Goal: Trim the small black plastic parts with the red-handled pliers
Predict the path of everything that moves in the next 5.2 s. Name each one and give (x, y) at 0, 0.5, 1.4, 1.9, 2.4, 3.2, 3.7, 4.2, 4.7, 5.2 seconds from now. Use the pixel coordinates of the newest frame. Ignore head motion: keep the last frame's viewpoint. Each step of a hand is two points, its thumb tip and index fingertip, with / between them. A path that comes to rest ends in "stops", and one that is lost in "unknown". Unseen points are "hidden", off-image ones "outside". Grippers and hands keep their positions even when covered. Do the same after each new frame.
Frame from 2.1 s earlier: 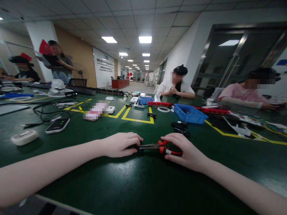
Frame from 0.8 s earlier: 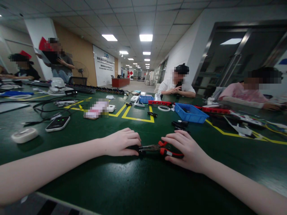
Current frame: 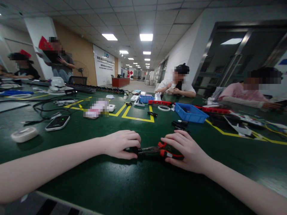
left hand: (136, 156)/(139, 150) (136, 150)/(139, 149) (136, 154)/(142, 148) (137, 153)/(142, 147) (137, 152)/(144, 146) stops

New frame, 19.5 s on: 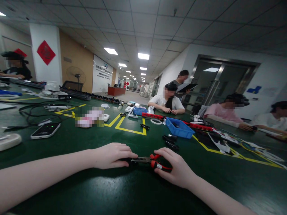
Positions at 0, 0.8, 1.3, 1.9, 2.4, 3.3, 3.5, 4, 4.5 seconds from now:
right hand: (157, 169)/(153, 154) (158, 171)/(155, 159) (158, 171)/(155, 159) (158, 169)/(155, 156) stops

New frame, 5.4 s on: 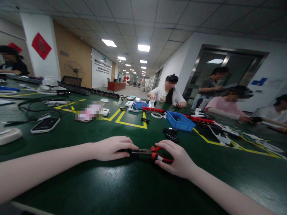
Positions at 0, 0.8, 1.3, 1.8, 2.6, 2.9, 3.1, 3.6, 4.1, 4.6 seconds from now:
small black plastic part: (130, 153) (130, 152) (131, 153) (131, 153) (132, 151) (132, 152) (129, 150) (128, 149) (126, 147) (126, 147)
left hand: (129, 154)/(139, 150) (128, 156)/(136, 150) (128, 157)/(136, 152) (129, 156)/(136, 151) (129, 153)/(135, 151) (128, 156)/(133, 151) stops

